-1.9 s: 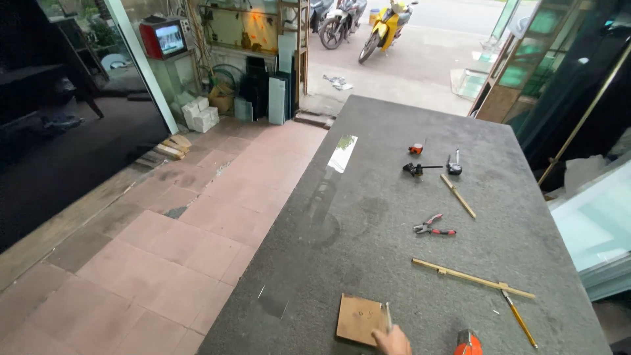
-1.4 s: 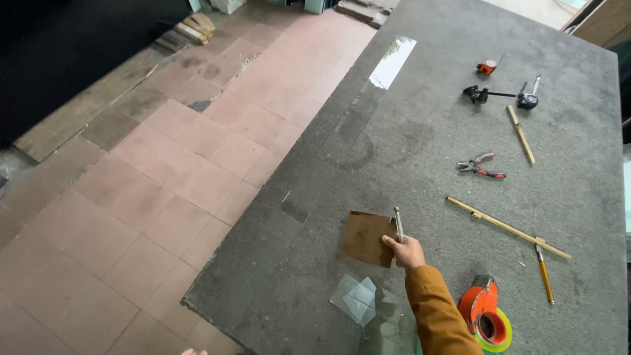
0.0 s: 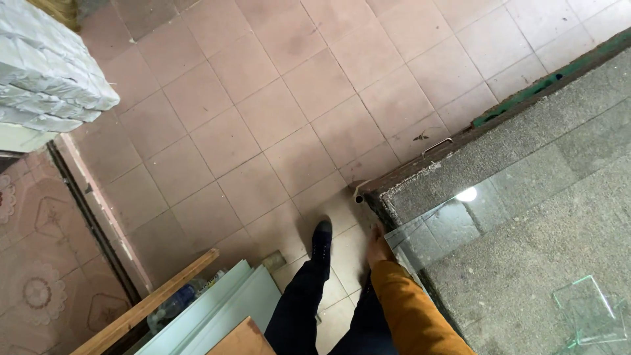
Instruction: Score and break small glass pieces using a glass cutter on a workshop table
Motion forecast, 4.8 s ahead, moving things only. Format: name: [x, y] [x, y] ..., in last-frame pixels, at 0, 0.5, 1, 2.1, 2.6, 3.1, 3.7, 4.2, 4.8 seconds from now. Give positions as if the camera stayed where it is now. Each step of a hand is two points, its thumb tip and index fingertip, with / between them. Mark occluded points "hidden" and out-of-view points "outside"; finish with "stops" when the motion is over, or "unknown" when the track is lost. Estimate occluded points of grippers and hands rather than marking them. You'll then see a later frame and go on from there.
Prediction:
square wooden template board: hidden [335, 288] [401, 243] [398, 247] [397, 246] [401, 248] [422, 323] [409, 257] [402, 253]
pen-style glass cutter: hidden hidden outside [471, 234] [453, 233] [490, 288] [487, 294] outside [467, 242]
long clear glass strip: [513, 192] outside stops

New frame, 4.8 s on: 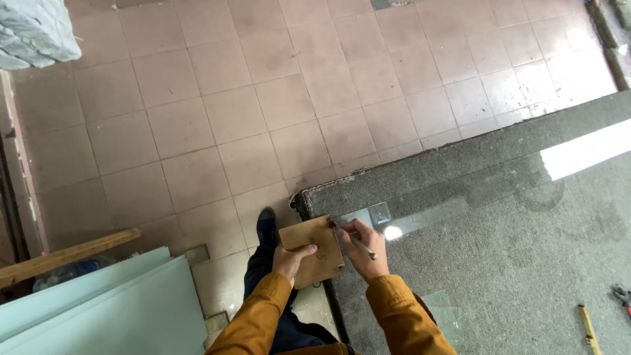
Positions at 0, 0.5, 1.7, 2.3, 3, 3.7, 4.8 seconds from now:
square wooden template board: [312, 251] [312, 251] [307, 265] [315, 253] [313, 252] [304, 303] [314, 256]
pen-style glass cutter: [356, 242] [350, 239] [447, 297] [368, 236] [369, 284] [397, 294] [358, 240]
left hand: [325, 247]/[307, 238] [326, 245]/[307, 239] [312, 264]/[306, 254] [320, 251]/[310, 244] [320, 251]/[311, 243] [307, 299]/[303, 288] [320, 252]/[310, 247]
right hand: [342, 228]/[340, 233] [338, 230]/[341, 235] [438, 298]/[431, 300] [355, 226]/[351, 235] [358, 274]/[362, 283] [378, 307]/[374, 311] [344, 231]/[345, 241]

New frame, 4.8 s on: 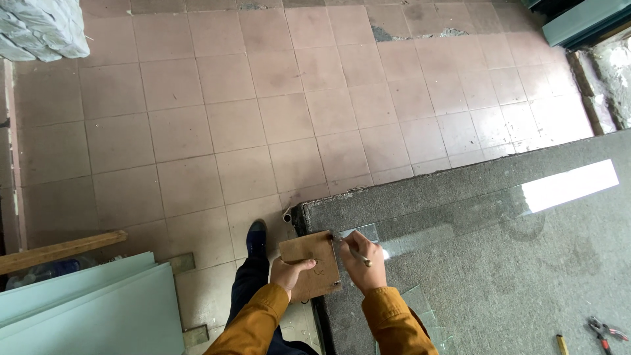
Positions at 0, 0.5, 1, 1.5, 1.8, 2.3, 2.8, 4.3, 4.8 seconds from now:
square wooden template board: [310, 266] [310, 264] [265, 282] [288, 296] [309, 273] [308, 270] [308, 270] hidden hidden
pen-style glass cutter: [355, 252] [357, 265] [375, 306] [417, 314] [456, 314] [391, 268] [350, 258] hidden hidden
left hand: [315, 263]/[306, 258] [319, 262]/[306, 254] [270, 279]/[267, 273] [295, 294]/[290, 282] [314, 270]/[306, 262] [315, 268]/[309, 261] [313, 268]/[304, 261] unknown
right hand: [343, 243]/[343, 252] [345, 254]/[348, 268] [362, 308]/[349, 303] [400, 319]/[396, 322] [445, 307]/[441, 296] [390, 255]/[375, 256] [339, 246]/[336, 251] unknown

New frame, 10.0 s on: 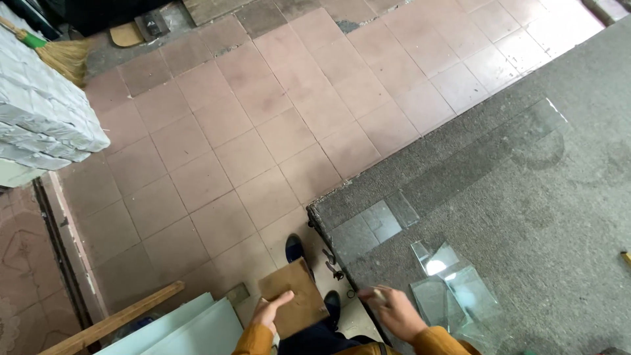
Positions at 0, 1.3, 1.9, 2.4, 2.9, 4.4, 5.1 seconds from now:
square wooden template board: [293, 298] [328, 264] [325, 262] [314, 268] [335, 313] [325, 263] [323, 266]
pen-style glass cutter: [381, 298] [360, 228] [355, 243] [394, 285] [397, 290] [355, 244] [386, 287]
long clear glass strip: [452, 177] [452, 177] [452, 177] [430, 188] [425, 191] stops
left hand: [295, 292]/[282, 294] [332, 260]/[325, 253] [330, 259]/[321, 249] [320, 267]/[313, 263] [334, 306]/[332, 296] [329, 257]/[320, 255] [323, 261]/[315, 258]
right hand: [369, 297]/[359, 297] [346, 222]/[345, 226] [344, 236]/[345, 241] [376, 280]/[380, 286] [378, 301]/[373, 304] [340, 234]/[342, 238] [373, 280]/[374, 286]

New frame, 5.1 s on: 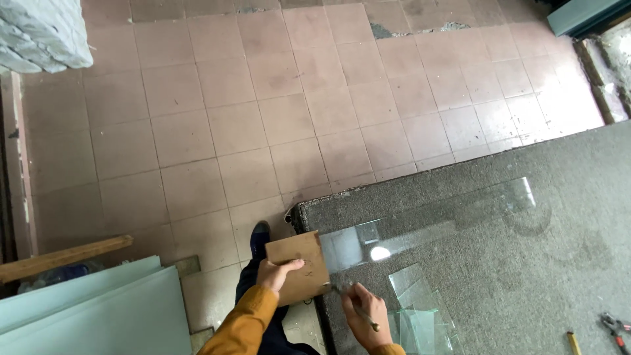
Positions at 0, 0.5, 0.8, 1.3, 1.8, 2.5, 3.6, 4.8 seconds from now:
square wooden template board: [298, 268] [304, 320] [283, 280] [301, 265] [299, 267] [299, 267] [294, 301] [300, 267]
pen-style glass cutter: [359, 310] [354, 304] [442, 319] [422, 267] [353, 240] [336, 257] [387, 322] [355, 247]
small cut glass piece: hidden [331, 324] [419, 329] [410, 328] hidden hidden hidden hidden
left hand: [300, 263]/[292, 257] [304, 317]/[302, 304] [288, 278]/[283, 270] [306, 263]/[300, 254] [303, 266]/[294, 255] [304, 265]/[296, 258] [297, 298]/[296, 290] [307, 264]/[299, 257]
right hand: [347, 298]/[346, 304] [335, 315]/[329, 314] [426, 326]/[427, 327] [413, 252]/[395, 255] [338, 232]/[338, 236] [325, 242]/[327, 248] [369, 317]/[361, 316] [340, 238]/[337, 241]

